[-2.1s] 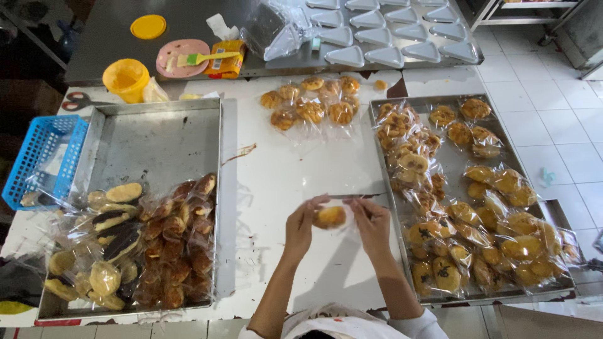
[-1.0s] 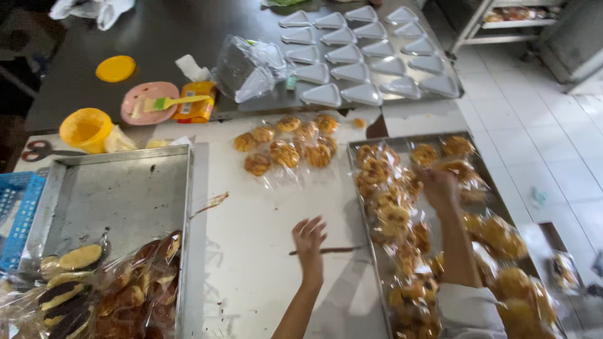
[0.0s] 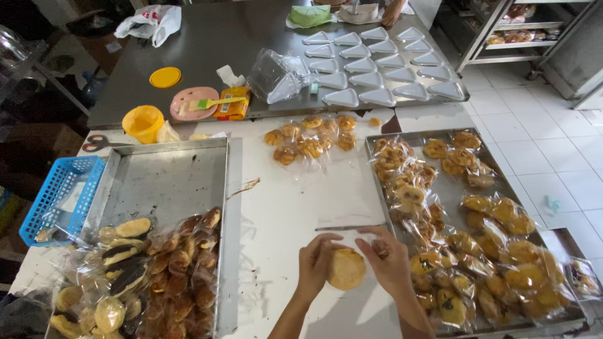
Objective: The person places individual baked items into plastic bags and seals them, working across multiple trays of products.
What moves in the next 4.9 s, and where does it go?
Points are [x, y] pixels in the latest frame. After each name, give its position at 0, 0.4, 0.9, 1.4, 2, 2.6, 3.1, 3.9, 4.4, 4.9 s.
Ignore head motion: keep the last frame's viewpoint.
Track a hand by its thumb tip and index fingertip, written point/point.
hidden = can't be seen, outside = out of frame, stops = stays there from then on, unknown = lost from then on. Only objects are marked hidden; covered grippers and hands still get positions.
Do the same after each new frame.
round golden pastry in clear bag: [346, 267] [334, 280] [323, 268] [331, 250] [346, 236] [335, 216] [482, 188] stops
round golden pastry in clear bag: [329, 128] [329, 128] [329, 128] [329, 128] [329, 128] [329, 128] [329, 128] [356, 254] [347, 268] [332, 268]
left hand: [327, 240]/[339, 239] [324, 268]/[328, 242] [305, 245]/[302, 234] [318, 235]/[309, 222] [324, 235]/[328, 239] [320, 212]/[323, 219] [317, 200]/[313, 199] [340, 225]/[347, 220] [341, 254]/[346, 236] [314, 247]/[314, 234]
right hand: [365, 239]/[367, 228] [337, 256]/[338, 240] [411, 206]/[400, 205] [333, 258]/[333, 246] [368, 240]/[365, 239] [362, 223]/[359, 229] [361, 156]/[362, 155] [365, 220]/[363, 216] [347, 254]/[347, 239] [424, 210]/[414, 208]

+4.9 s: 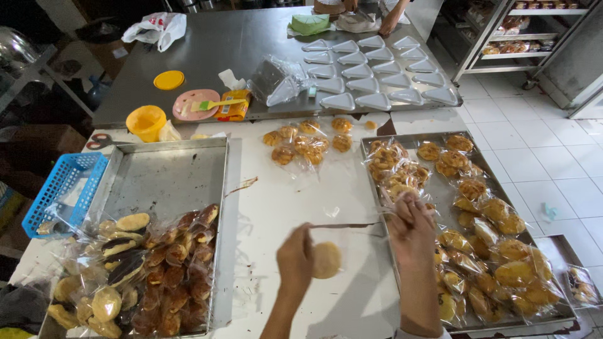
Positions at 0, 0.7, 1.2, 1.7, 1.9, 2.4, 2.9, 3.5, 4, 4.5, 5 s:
round golden pastry in clear bag: [325, 260] [325, 246] [326, 219] [334, 215] [396, 194] [451, 167] stops
round golden pastry in clear bag: [341, 142] [341, 142] [341, 142] [341, 142] [341, 142] [351, 142] [346, 213] [341, 250] [331, 240] [331, 242] [336, 245]
left hand: [307, 236]/[308, 224] [305, 227]/[308, 222] [297, 229]/[303, 229] [313, 221]/[312, 221] [339, 198]/[328, 190] [318, 213]/[307, 208] [344, 212]/[342, 203] [320, 234]/[332, 227] [306, 223]/[317, 216] [326, 232]/[327, 205] [332, 235]/[335, 208]
right hand: [413, 201]/[404, 199] [333, 251]/[330, 241] [351, 237]/[346, 236] [359, 223]/[358, 229] [409, 187]/[405, 194] [355, 150]/[357, 152] [367, 194]/[366, 191] [359, 240]/[358, 236] [362, 232]/[363, 228] [339, 215]/[338, 202] [342, 217]/[345, 206]

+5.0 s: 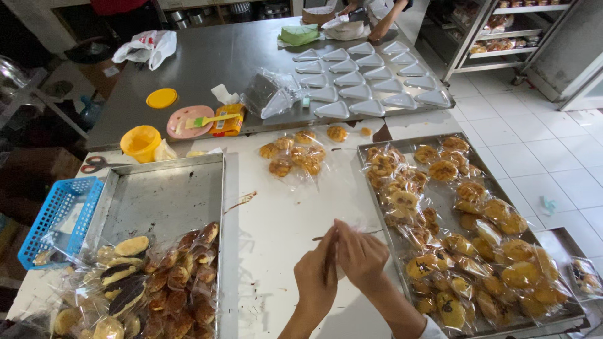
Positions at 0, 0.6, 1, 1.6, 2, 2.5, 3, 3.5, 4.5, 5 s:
round golden pastry in clear bag: [334, 264] [282, 247] [319, 256] [323, 242] [312, 232] [409, 191] [430, 183] stops
round golden pastry in clear bag: [336, 133] [336, 133] [336, 133] [336, 133] [336, 133] [336, 133] [342, 124] [329, 188] [330, 269] [333, 239]
left hand: [331, 252]/[331, 224] [290, 234]/[284, 223] [299, 235]/[290, 222] [296, 237]/[301, 238] [287, 248]/[293, 254] [318, 215]/[312, 209] [294, 223]/[289, 223] [302, 198]/[301, 189] [309, 244]/[308, 230] [330, 250]/[306, 234]
right hand: [340, 234]/[342, 223] [378, 226]/[369, 219] [323, 267]/[325, 254] [349, 244]/[349, 243] [342, 243]/[342, 252] [402, 185]/[402, 189] [335, 137]/[344, 127] [346, 184]/[341, 183] [430, 202]/[419, 202] [339, 254]/[341, 237]

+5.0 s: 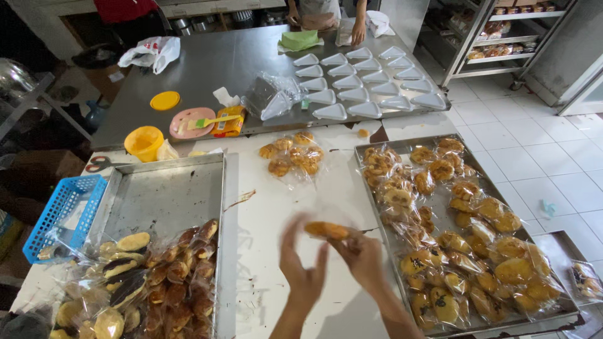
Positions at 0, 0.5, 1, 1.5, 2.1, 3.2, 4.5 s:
round golden pastry in clear bag: [327, 230] [329, 252] [313, 223] [334, 216] [427, 148] stops
round golden pastry in clear bag: [314, 153] [314, 153] [314, 153] [314, 153] [317, 151] [328, 265] [301, 236]
left hand: [321, 236]/[298, 219] [305, 232]/[311, 229] [294, 240]/[300, 246] [306, 221]/[303, 219] [290, 217]/[285, 214] [298, 234]/[317, 234] [309, 226]/[296, 212]
right hand: [333, 244]/[335, 228] [356, 236]/[350, 234] [347, 238]/[345, 239] [363, 223]/[361, 221] [321, 162]/[327, 171] [335, 252]/[336, 245] [324, 243]/[325, 226]

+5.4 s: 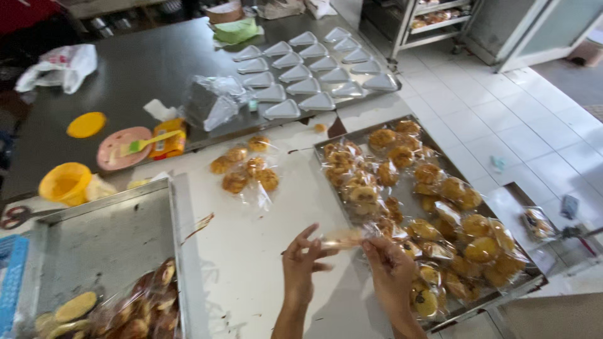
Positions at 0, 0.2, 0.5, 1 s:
round golden pastry in clear bag: [341, 239] [359, 218] [361, 195] [410, 178]
left hand: [316, 242]/[316, 250] [336, 228]/[339, 235] [341, 209]/[342, 215] [274, 228]/[259, 224]
right hand: [368, 247]/[365, 243] [387, 239]/[383, 241] [390, 216]/[389, 216] [298, 183]/[306, 190]

